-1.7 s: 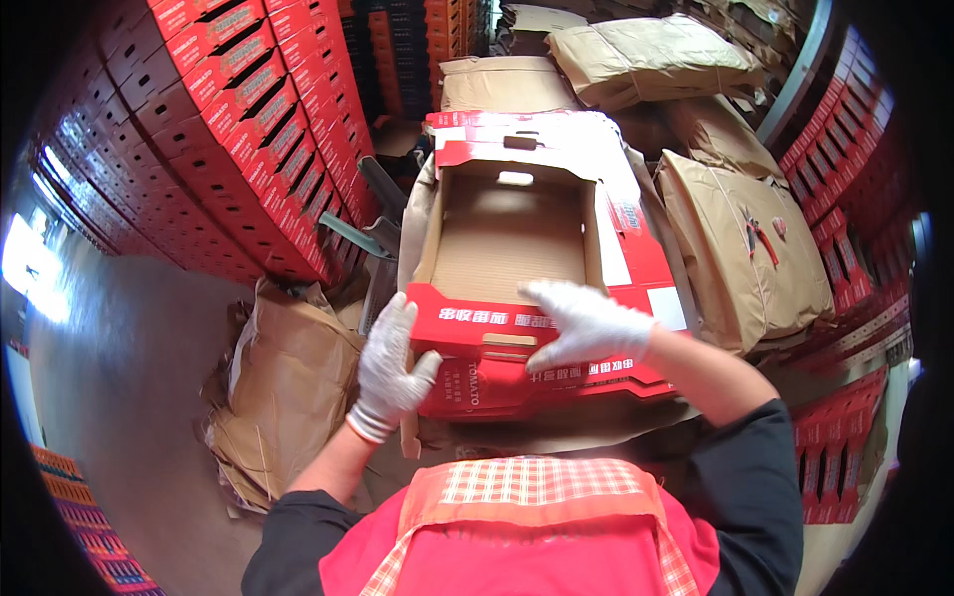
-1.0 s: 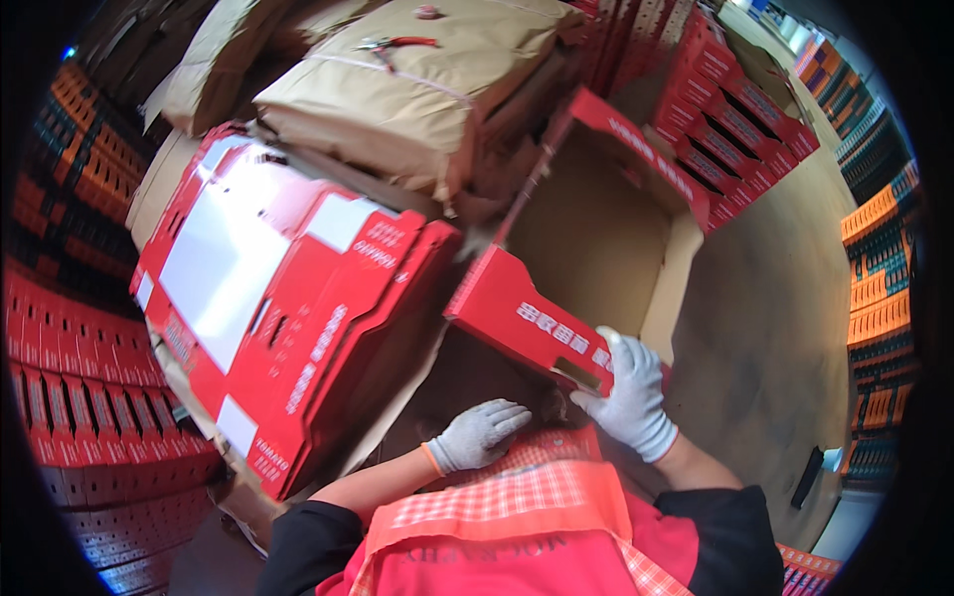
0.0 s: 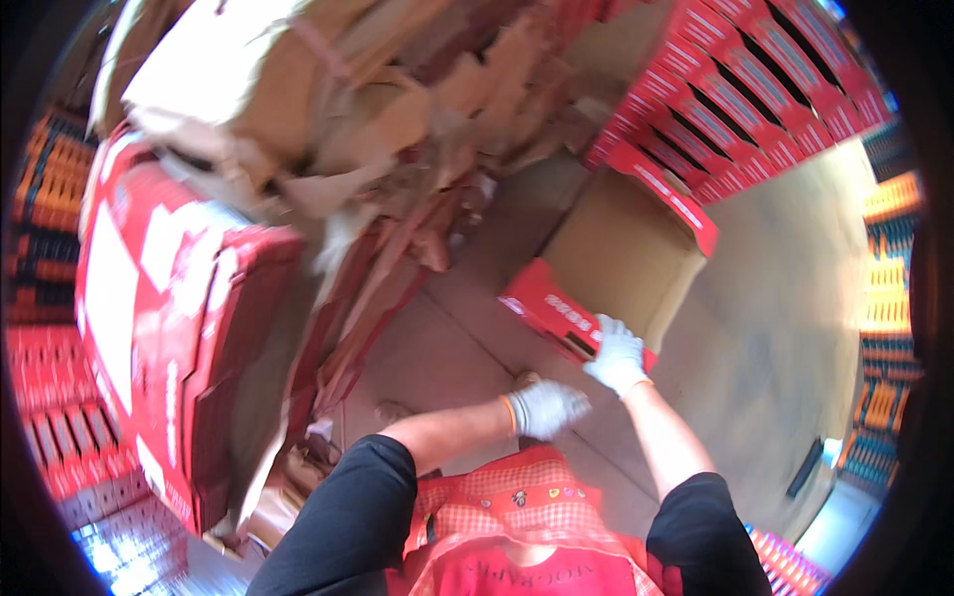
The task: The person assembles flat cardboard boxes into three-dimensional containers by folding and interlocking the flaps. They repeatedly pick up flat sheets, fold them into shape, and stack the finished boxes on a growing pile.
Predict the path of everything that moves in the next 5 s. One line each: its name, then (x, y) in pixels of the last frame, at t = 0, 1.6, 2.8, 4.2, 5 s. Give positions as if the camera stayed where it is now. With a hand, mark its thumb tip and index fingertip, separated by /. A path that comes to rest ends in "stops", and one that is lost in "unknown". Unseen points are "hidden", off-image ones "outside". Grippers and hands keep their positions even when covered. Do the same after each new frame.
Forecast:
red tomato box: (614, 261) hidden hidden (416, 204) (416, 204)
stack of flat cardboard box blanks: (171, 328) (165, 291) (126, 321) (144, 183) (180, 205)
left hand: (563, 427)/(577, 410) (191, 427)/(200, 420) (120, 464)/(129, 447) unknown
right hand: (591, 363)/(602, 318) (248, 179)/(277, 165) (220, 254)/(233, 241) (281, 278)/(276, 275) (347, 300)/(368, 314)

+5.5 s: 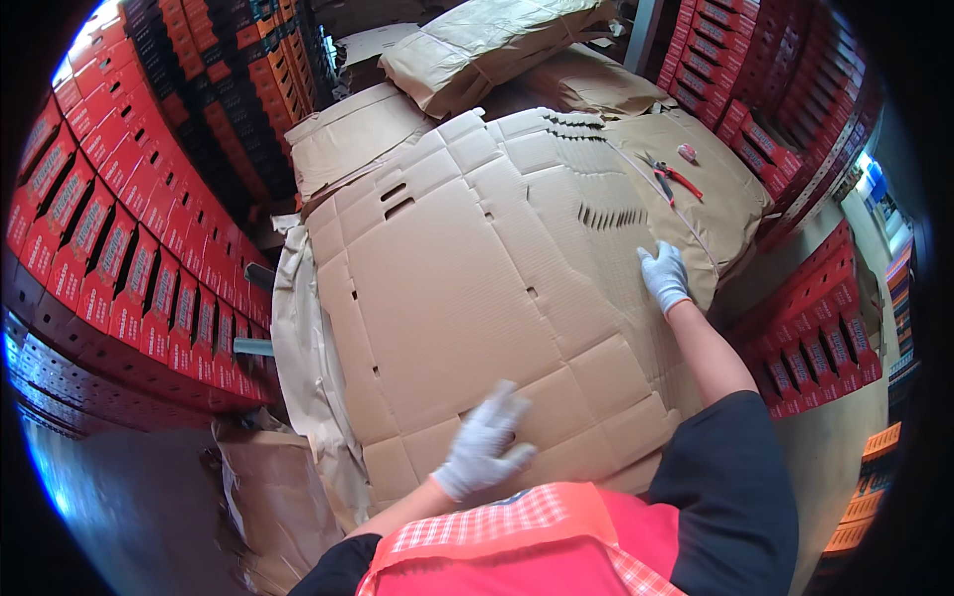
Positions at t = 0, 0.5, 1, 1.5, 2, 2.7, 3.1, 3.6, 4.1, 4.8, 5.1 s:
stack of flat cardboard box blanks: (484, 305) (469, 294) (438, 305) (468, 321) (462, 333) (439, 432) stops
red tomato box: hidden hidden hidden hidden (450, 327) (456, 361) (463, 362) (466, 400) (459, 359) (388, 394) (372, 433)
left hand: (513, 449)/(503, 397) (346, 376)/(359, 376) (304, 403)/(317, 391) (380, 370)/(370, 367) (360, 396)/(339, 383) (426, 373)/(394, 356) (369, 478)/(390, 457) (449, 513)/(441, 497) (390, 429)/(360, 399) (516, 453)/(529, 445) (552, 444)/(462, 338)
right hand: (635, 246)/(654, 235) (640, 240)/(653, 239) (527, 259)/(543, 252) (623, 289)/(610, 297) (585, 313)/(589, 297) (499, 380)/(510, 323) (623, 361)/(604, 361) (594, 481)/(567, 466) (557, 373)/(557, 323) (490, 422)/(424, 366) (460, 291)/(461, 238)

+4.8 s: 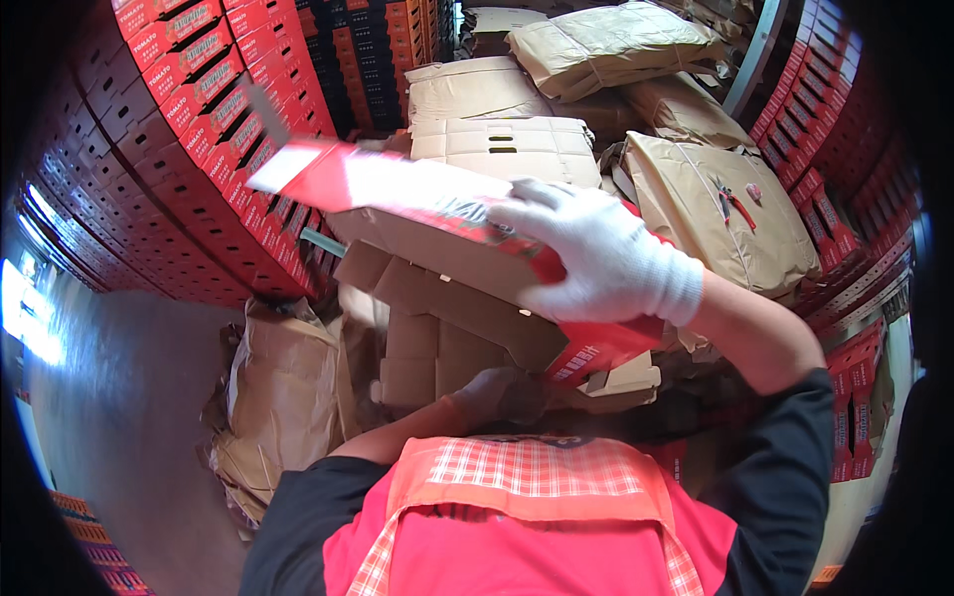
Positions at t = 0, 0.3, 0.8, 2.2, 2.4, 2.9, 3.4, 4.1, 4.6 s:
red tomato box: (455, 253) (441, 251) (446, 240) (558, 174) (553, 168) (531, 184) (445, 192) (529, 256) (520, 282)
left hand: (531, 371)/(545, 373) (578, 309)/(537, 194) (591, 280)/(531, 201) (641, 312)/(598, 192) (640, 325)/(548, 192) (608, 326)/(532, 221) (497, 381)/(512, 325) (473, 292)/(451, 279) (411, 357)/(423, 334)
right hand: (539, 256)/(507, 195) (544, 164)/(554, 134) (587, 161)/(609, 165) (669, 170)/(665, 138) (588, 240)/(602, 209) (475, 167)/(464, 139) (544, 216)/(546, 206) (604, 284)/(617, 258) (613, 383)/(602, 332)

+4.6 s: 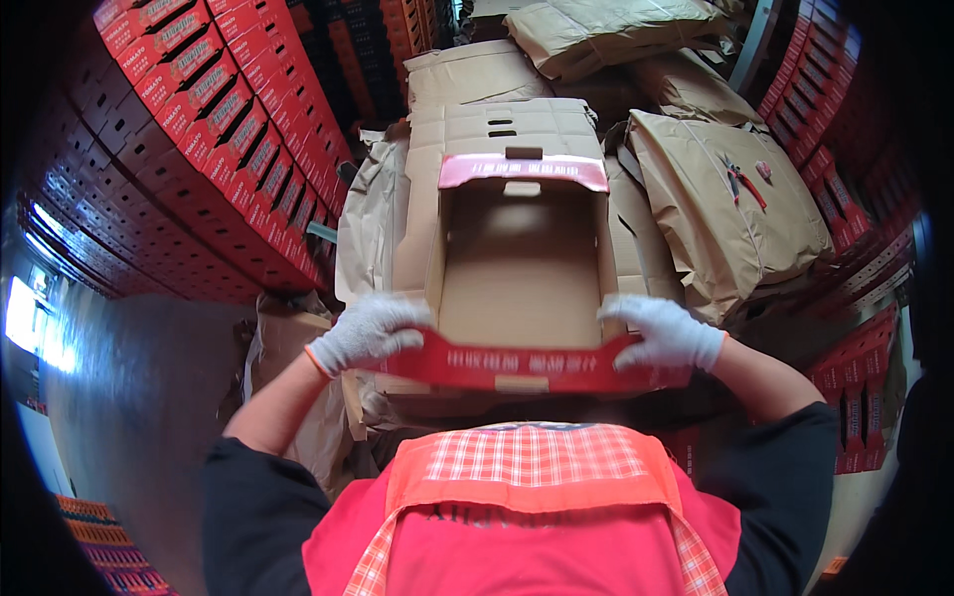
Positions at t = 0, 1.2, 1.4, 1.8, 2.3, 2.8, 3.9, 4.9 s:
red tomato box: (522, 268) (451, 234) (459, 233) (458, 236) (485, 208) (567, 185) (440, 225) (738, 412)
left hand: (415, 347)/(426, 324) (574, 281)/(518, 180) (575, 269)/(520, 196) (576, 276)/(521, 171) (349, 304)/(373, 256) (614, 326)/(598, 217) (438, 361)/(400, 299) (599, 507)/(626, 492)
right hand: (620, 370)/(608, 317) (547, 132)/(562, 125) (586, 139)/(605, 149) (533, 145)/(549, 158) (551, 156)/(530, 109) (639, 189)/(626, 185) (448, 228)/(442, 205) (663, 492)/(714, 465)

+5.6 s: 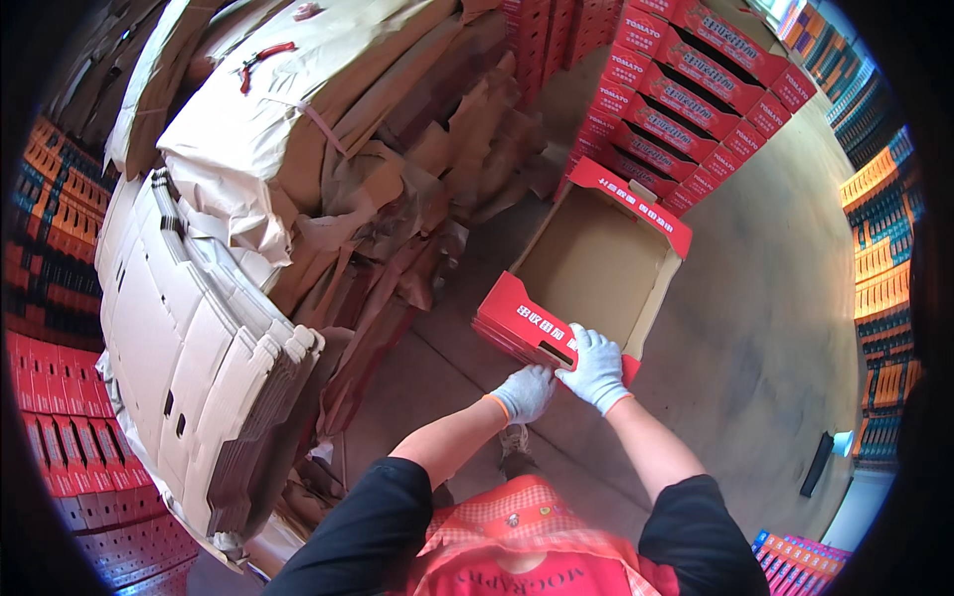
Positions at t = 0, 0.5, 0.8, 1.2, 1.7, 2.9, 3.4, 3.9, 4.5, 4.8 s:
red tomato box: (589, 271) (572, 282) (572, 282) (572, 282) (572, 282) hidden hidden hidden hidden hidden
red tomato box: (171, 343) (171, 343) (164, 366) (180, 353) (175, 355) (163, 381) (134, 345) (103, 457) (105, 427) (111, 428)
left hand: (546, 407)/(550, 387) (310, 493)/(271, 472) (156, 444)/(133, 456) (159, 456)/(164, 446) (183, 399)/(158, 401) (208, 499)/(202, 478) (168, 464)/(167, 443) (181, 490)/(138, 459) (77, 417)/(61, 378) (79, 415)/(50, 363)
right hand: (560, 372)/(576, 324) (407, 443)/(393, 413) (202, 277)/(203, 245) (214, 264)/(233, 238) (206, 385)/(187, 350) (232, 391)/(217, 375) (135, 286)/(137, 255) (55, 411)/(48, 384) (43, 316)/(57, 297) (61, 335)/(70, 319)

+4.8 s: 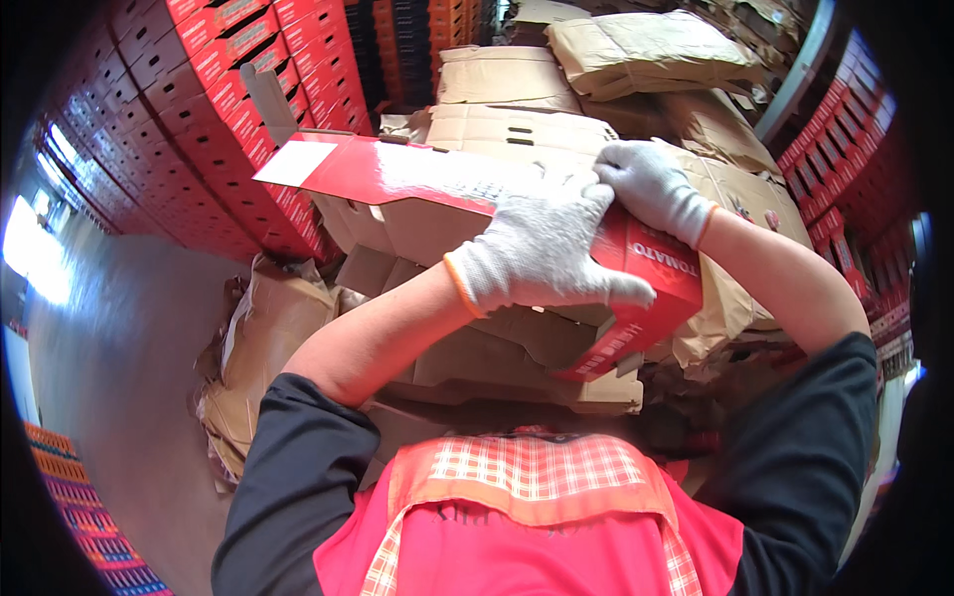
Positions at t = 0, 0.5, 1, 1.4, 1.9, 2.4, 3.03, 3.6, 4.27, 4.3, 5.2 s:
red tomato box: (477, 238) (525, 221) (606, 192) (593, 190) (566, 184) (501, 249) (548, 256) (534, 260) (551, 212) (535, 227) (450, 260)
left hand: (628, 294)/(612, 191) (428, 327)/(433, 261) (652, 346)/(680, 261) (681, 346)/(595, 203) (624, 343)/(540, 231) (446, 350)/(458, 301) (483, 297)/(470, 284) (430, 308)/(437, 261) (524, 349)/(542, 346) (540, 362)/(558, 361) (607, 315)/(553, 216)
right hand: (593, 169)/(600, 173) (631, 168)/(620, 142) (681, 215)/(670, 213) (624, 252)/(644, 244) (567, 57)/(576, 62) (605, 236)/(605, 237) (619, 293)/(637, 290) (620, 348)/(624, 296) (642, 243)/(619, 179) (624, 262)/(598, 194) (568, 176)/(590, 187)

